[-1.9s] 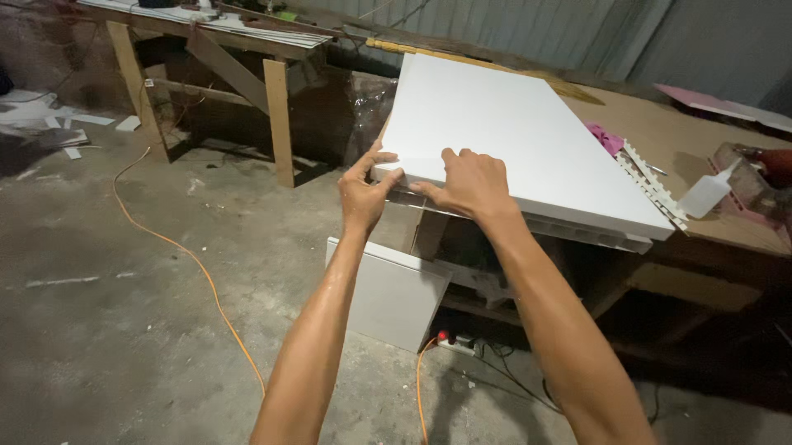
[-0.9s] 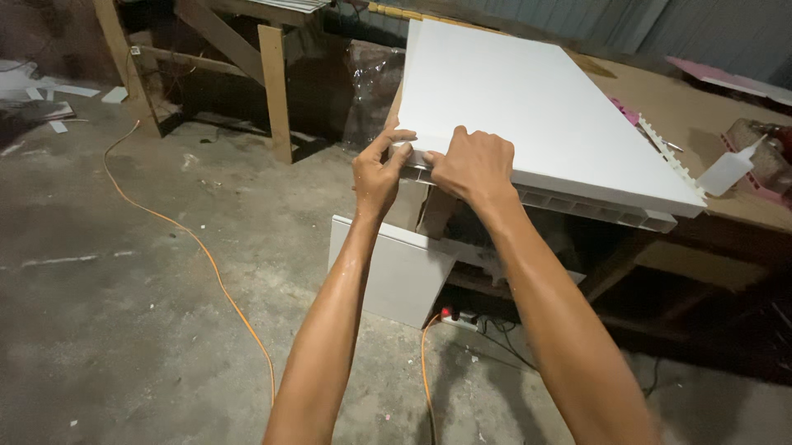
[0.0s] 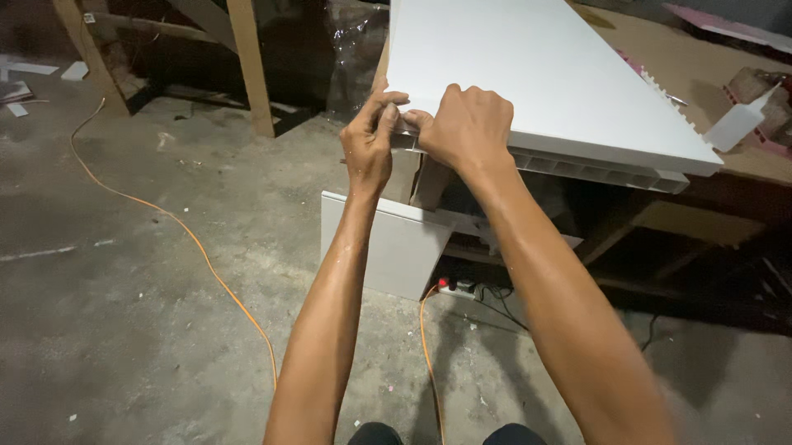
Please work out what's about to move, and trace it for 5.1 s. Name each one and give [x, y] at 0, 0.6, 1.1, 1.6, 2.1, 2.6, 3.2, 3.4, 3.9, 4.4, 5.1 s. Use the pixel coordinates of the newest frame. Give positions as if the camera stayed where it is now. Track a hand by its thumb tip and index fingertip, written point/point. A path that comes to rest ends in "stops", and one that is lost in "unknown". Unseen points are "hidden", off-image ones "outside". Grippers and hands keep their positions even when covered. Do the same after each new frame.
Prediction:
white rectangular panel: [520, 67] [531, 68] [534, 71] [530, 63] [527, 64] [529, 67] [531, 69] [530, 68] [530, 69] [534, 79] [535, 82]
left hand: [389, 106]/[406, 99] [403, 102]/[409, 98] [405, 105]/[409, 99] [406, 110]/[409, 98] [416, 106]/[409, 97] [404, 104]/[406, 97] [390, 104]/[407, 94] [410, 124]/[412, 93] [404, 125]/[407, 85] [400, 135]/[405, 109] [405, 132]/[404, 116]
right hand: [407, 115]/[456, 116] [405, 115]/[455, 113] [412, 120]/[459, 110] [413, 120]/[459, 113] [429, 122]/[459, 113] [419, 114]/[460, 110] [408, 126]/[459, 120] [409, 119]/[458, 116] [415, 126]/[460, 113] [415, 137]/[464, 120] [414, 134]/[457, 130]

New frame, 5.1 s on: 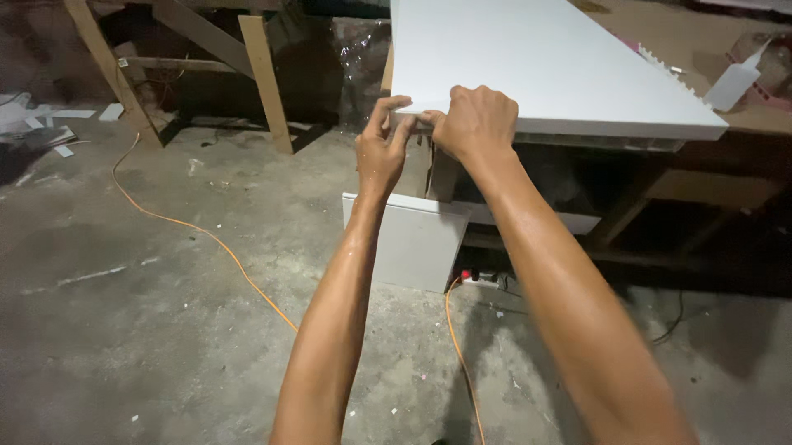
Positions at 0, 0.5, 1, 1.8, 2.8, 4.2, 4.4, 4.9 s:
left hand: [413, 116]/[411, 103] [421, 118]/[412, 109] [423, 116]/[410, 110] [413, 117]/[410, 107] [408, 108]/[408, 101] [392, 109]/[407, 103] [402, 107]/[409, 103] [415, 112]/[409, 106]
right hand: [421, 120]/[459, 113] [431, 113]/[459, 125] [450, 118]/[463, 123] [418, 117]/[460, 124] [454, 122]/[463, 119] [449, 114]/[462, 122] [436, 116]/[462, 126] [433, 116]/[463, 131]

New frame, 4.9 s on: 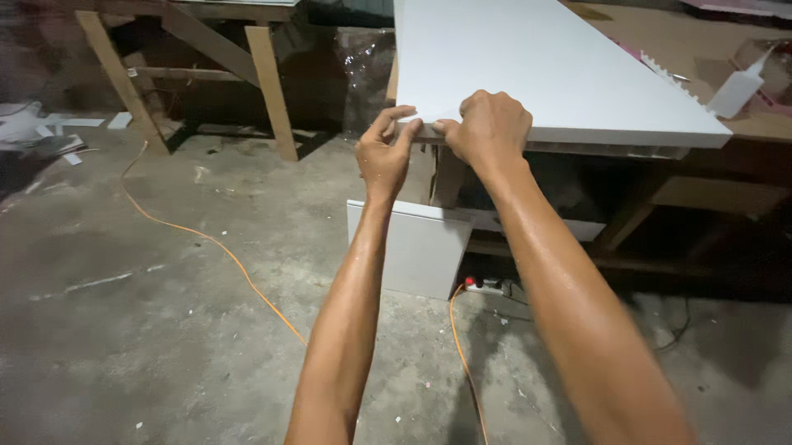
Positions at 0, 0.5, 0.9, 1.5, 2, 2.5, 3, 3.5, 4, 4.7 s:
left hand: [421, 122]/[415, 115] [408, 122]/[414, 114] [401, 117]/[416, 113] [405, 131]/[417, 114] [406, 133]/[414, 111] [408, 126]/[416, 110] [412, 125]/[416, 106] [412, 126]/[416, 105] [419, 124]/[413, 102] [396, 123]/[390, 118]
right hand: [438, 125]/[468, 140] [452, 126]/[462, 130] [437, 127]/[466, 133] [422, 124]/[462, 139] [417, 128]/[461, 141] [411, 117]/[457, 136] [407, 108]/[459, 129] [405, 114]/[458, 132] [430, 140]/[464, 136] [427, 147]/[461, 134]

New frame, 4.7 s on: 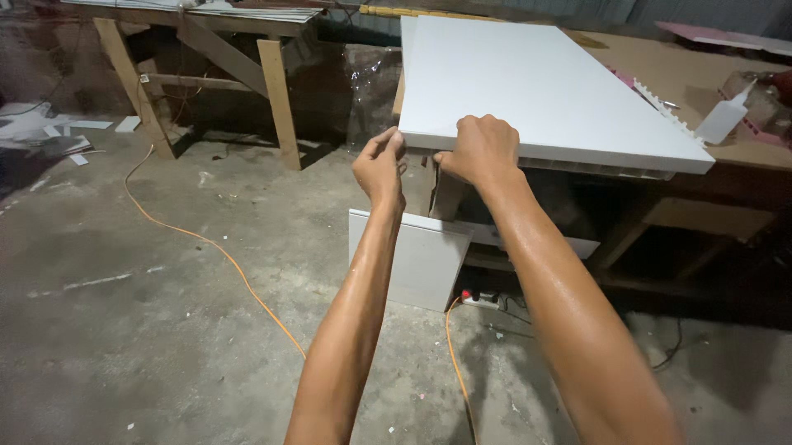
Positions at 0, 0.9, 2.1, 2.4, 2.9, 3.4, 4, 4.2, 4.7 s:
white rectangular panel: [525, 88] [526, 89] [528, 90] [530, 89] [528, 88] [531, 91] [537, 89] [541, 91] [548, 74]
left hand: [403, 137]/[398, 132] [420, 131]/[397, 118] [423, 134]/[421, 119] [422, 134]/[421, 121] [418, 134]/[420, 118] [421, 135]/[425, 123] [411, 128]/[420, 123] [408, 124]/[417, 120] [394, 141]/[404, 140]
right hand: [432, 160]/[464, 149] [443, 159]/[464, 145] [445, 141]/[465, 148] [448, 137]/[467, 150] [443, 142]/[462, 149] [475, 153]/[507, 136] [539, 157]/[569, 134] [580, 156]/[605, 136] [648, 182]/[665, 161]

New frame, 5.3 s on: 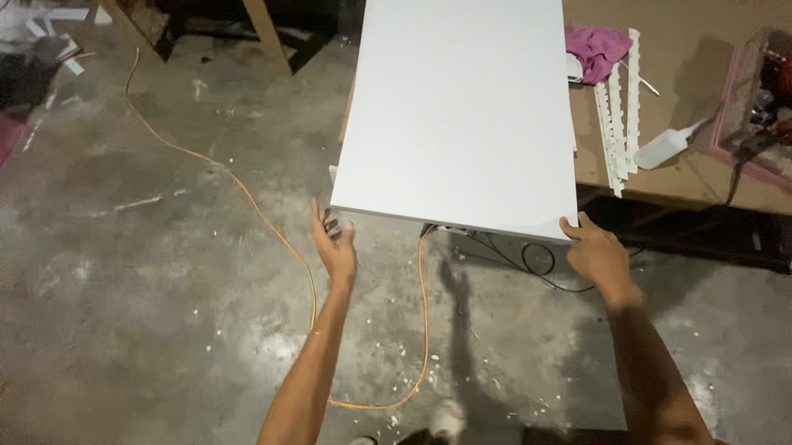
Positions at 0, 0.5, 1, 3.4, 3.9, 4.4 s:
white rectangular panel: [460, 99] [473, 96] [488, 79] [477, 85] [467, 83] [458, 82]
left hand: [350, 224]/[311, 202] [439, 235]/[399, 224] [623, 265]/[563, 228] outside outside outside
right hand: [577, 255]/[560, 229] [536, 205]/[574, 178] [528, 204]/[566, 180] unknown

